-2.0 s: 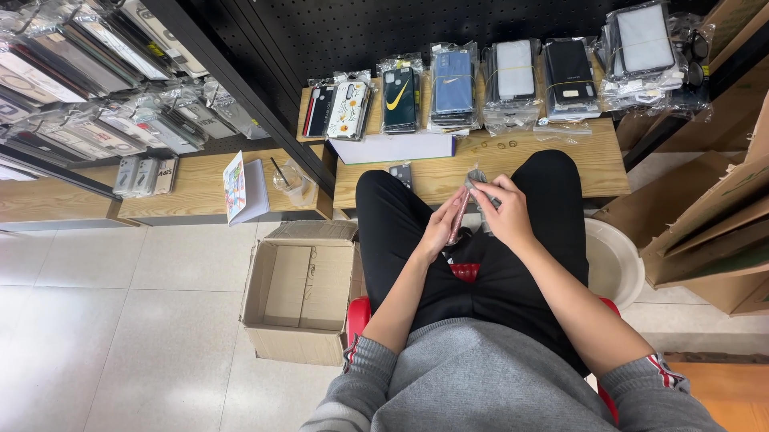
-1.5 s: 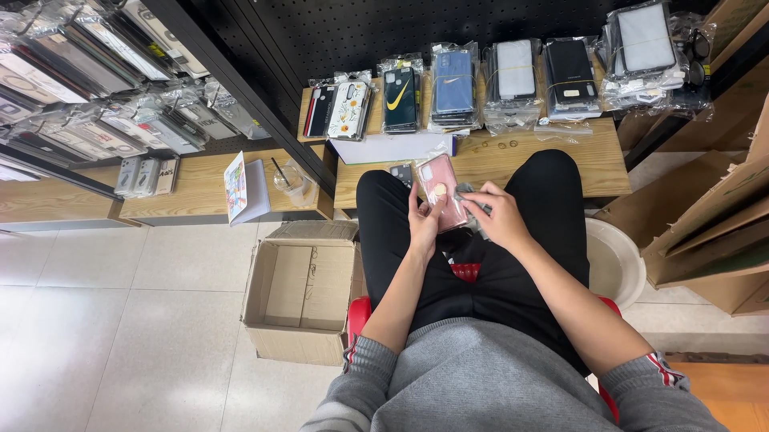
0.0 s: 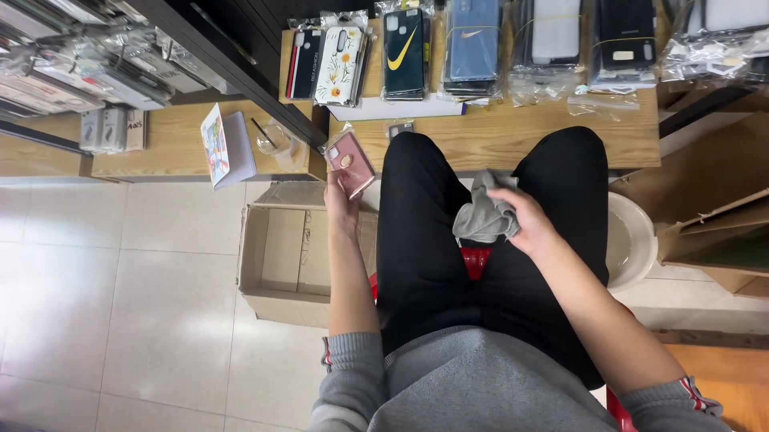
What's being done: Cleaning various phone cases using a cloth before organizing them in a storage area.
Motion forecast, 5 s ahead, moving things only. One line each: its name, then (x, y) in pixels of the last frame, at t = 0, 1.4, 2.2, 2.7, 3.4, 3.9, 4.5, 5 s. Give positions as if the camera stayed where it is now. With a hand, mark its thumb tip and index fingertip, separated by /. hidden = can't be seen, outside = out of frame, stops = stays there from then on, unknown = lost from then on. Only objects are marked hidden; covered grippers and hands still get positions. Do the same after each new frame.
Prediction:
pink phone case: (350, 164) (395, 141) stops
gray cleaning cloth: (485, 212) (460, 201) (463, 206) (478, 209) (486, 202) (495, 188) (487, 202) (462, 222)
black phone case with red and white stripe: (304, 62) (304, 62) (276, 48) (347, 144) (453, 206) (465, 223) (459, 214) (432, 189)
left hand: (351, 170)/(348, 173) (314, 137)/(323, 130) (273, 63)/(271, 76) (384, 154)/(385, 134) (436, 188)/(468, 196) (458, 197)/(482, 219) (446, 194)/(473, 206) (413, 176)/(437, 176)
right hand: (490, 187)/(489, 182) (448, 202)/(457, 189) (448, 204)/(464, 187) (476, 190)/(486, 175) (477, 201)/(480, 186) (485, 195)/(483, 185) (478, 201)/(476, 192) (455, 229)/(452, 221)

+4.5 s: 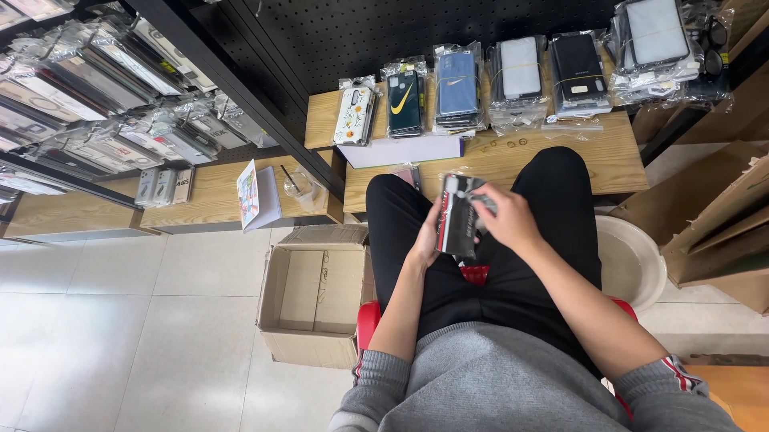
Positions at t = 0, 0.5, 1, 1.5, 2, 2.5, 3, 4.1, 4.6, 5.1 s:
gray cleaning cloth: (482, 204) (461, 220) (463, 220) (482, 195) (479, 202) (466, 215) (464, 220) (473, 211) stops
black phone case with red and white stripe: (459, 216) (436, 205) (448, 209) (463, 222) (462, 221) (457, 216) (456, 215) (457, 217) stops
left hand: (444, 193)/(470, 206) (417, 189)/(439, 193) (430, 191)/(449, 196) (459, 196)/(472, 208) (452, 201)/(467, 212) (444, 195)/(463, 207) (440, 193)/(462, 205) (447, 196)/(463, 202) (457, 190)/(473, 206) (455, 199)/(468, 214)
right hand: (474, 204)/(472, 196) (456, 226)/(452, 220) (457, 225)/(453, 219) (476, 202)/(474, 195) (471, 207)/(470, 199) (460, 219)/(457, 211) (458, 222)/(455, 215) (464, 214)/(462, 207) (467, 209)/(466, 201) (467, 210)/(465, 201)

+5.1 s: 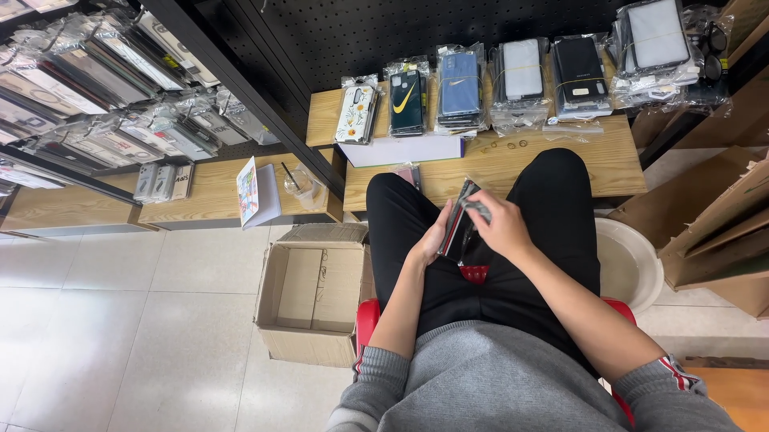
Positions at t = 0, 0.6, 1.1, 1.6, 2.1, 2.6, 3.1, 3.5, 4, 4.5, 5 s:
gray cleaning cloth: (477, 206) (481, 196) (454, 235) (464, 218) (458, 224) (479, 197) (466, 212) (485, 194) (468, 213) (483, 202) (477, 208)
black phone case with red and white stripe: (458, 223) (462, 228) (455, 215) (452, 213) (443, 208) (468, 234) (451, 210) (460, 219) (441, 204) (450, 214) (448, 210)
left hand: (456, 199)/(469, 215) (459, 196)/(477, 204) (427, 203)/(451, 211) (435, 193)/(458, 204) (427, 185)/(449, 196) (473, 201)/(479, 217) (439, 187)/(453, 193) (454, 196)/(459, 206) (423, 189)/(443, 194) (434, 197)/(454, 204) (435, 196)/(454, 202)
right hand: (468, 211)/(467, 202) (474, 205)/(472, 195) (444, 237)/(443, 234) (461, 227)/(458, 217) (459, 232)/(453, 222) (476, 207)/(473, 191) (467, 219)/(461, 207) (480, 203)/(477, 190) (466, 218)/(458, 207) (472, 206)/(468, 195) (466, 213)/(463, 201)

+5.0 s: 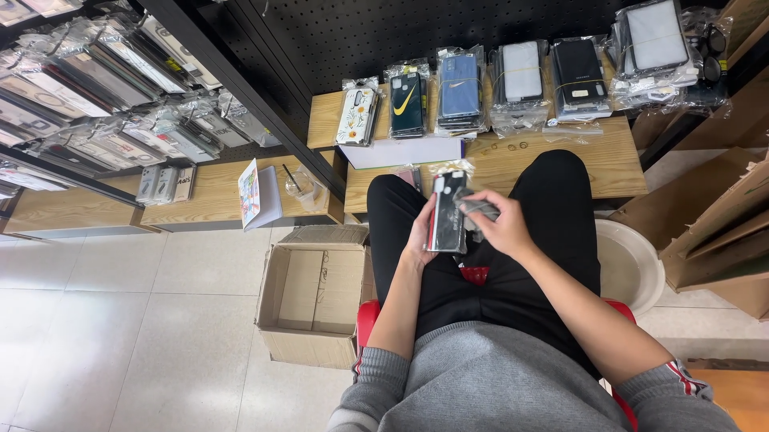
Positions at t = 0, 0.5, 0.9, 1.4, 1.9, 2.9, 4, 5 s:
gray cleaning cloth: (477, 209) (466, 220) (474, 208) (454, 232) (472, 209) (468, 214) (481, 199) (461, 225)
black phone case with red and white stripe: (448, 211) (433, 204) (453, 214) (426, 201) (450, 211) (456, 228) (458, 226) (439, 212)
left hand: (435, 197)/(454, 203) (419, 193)/(439, 193) (439, 193)/(454, 199) (405, 191)/(423, 191) (440, 195)/(451, 194) (453, 209)/(468, 217) (453, 198)/(469, 210) (427, 196)/(447, 198)
right hand: (466, 214)/(463, 202) (459, 227)/(453, 214) (470, 215)/(464, 203) (454, 239)/(448, 232) (465, 215)/(462, 204) (463, 221)/(457, 210) (476, 210)/(471, 199) (455, 234)/(449, 224)

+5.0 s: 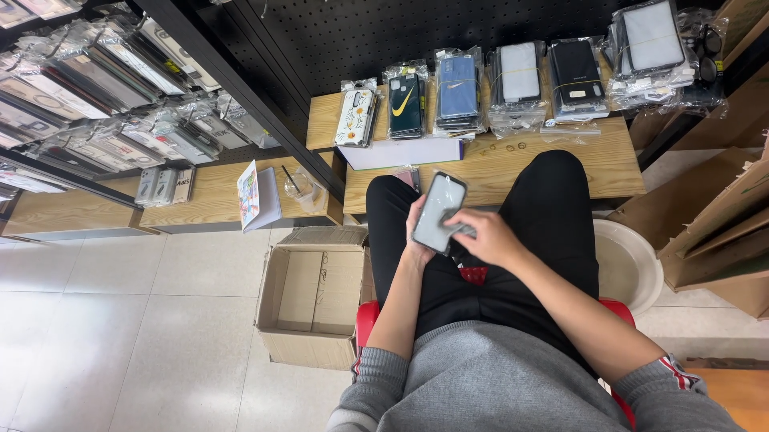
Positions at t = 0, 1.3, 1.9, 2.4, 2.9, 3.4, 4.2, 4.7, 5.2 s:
gray cleaning cloth: (460, 226) (484, 198) (466, 217) (469, 212) (483, 197) (457, 222) (465, 215) (488, 195) (481, 201)
black phone case with red and white stripe: (439, 212) (458, 230) (438, 212) (440, 211) (445, 217) (430, 207) (438, 205) (460, 213) (458, 212)
left hand: (427, 196)/(447, 198) (465, 202)/(472, 218) (425, 196)/(437, 204) (425, 195)/(441, 203) (433, 194)/(451, 203) (415, 193)/(433, 196) (425, 193)/(441, 196) (445, 200)/(454, 208) (447, 204)/(451, 197)
right hand: (455, 234)/(448, 225) (477, 206)/(474, 195) (461, 223)/(454, 214) (465, 221)/(459, 211) (475, 206)/(473, 195) (455, 230)/(448, 221) (460, 222)/(457, 213) (479, 202)/(479, 194) (471, 208)/(471, 200)

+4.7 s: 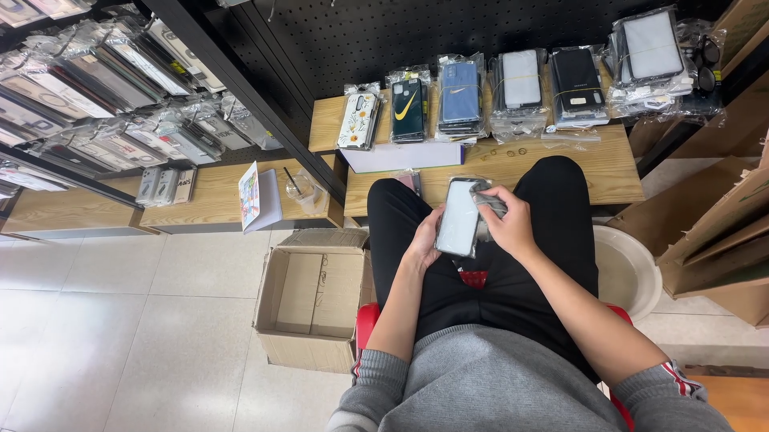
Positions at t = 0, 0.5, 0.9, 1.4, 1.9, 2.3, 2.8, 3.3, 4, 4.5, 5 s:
gray cleaning cloth: (488, 199) (480, 205) (471, 214) (474, 213) (492, 197) (470, 219) (475, 214) (487, 200) (482, 204) (460, 226) (469, 219)
black phone case with red and white stripe: (460, 217) (458, 216) (451, 212) (460, 219) (468, 227) (455, 212) (460, 219) (464, 227) (457, 218) (441, 208) (442, 208)
left hand: (445, 204)/(454, 212) (447, 208)/(451, 201) (440, 207)/(446, 199) (457, 210)/(467, 210) (477, 244)/(481, 213) (455, 211)/(466, 211) (455, 203)/(472, 212) (461, 205)/(480, 219) (445, 198)/(464, 210) (422, 195)/(449, 195) (423, 197)/(446, 199)
right hand: (479, 206)/(479, 198) (471, 212)/(471, 204) (464, 219)/(462, 211) (468, 219)/(466, 210) (486, 202)/(488, 195) (461, 225)/(461, 220) (470, 220)/(467, 210) (480, 207)/(480, 196) (475, 212)/(473, 201) (458, 233)/(451, 223) (466, 226)/(460, 215)

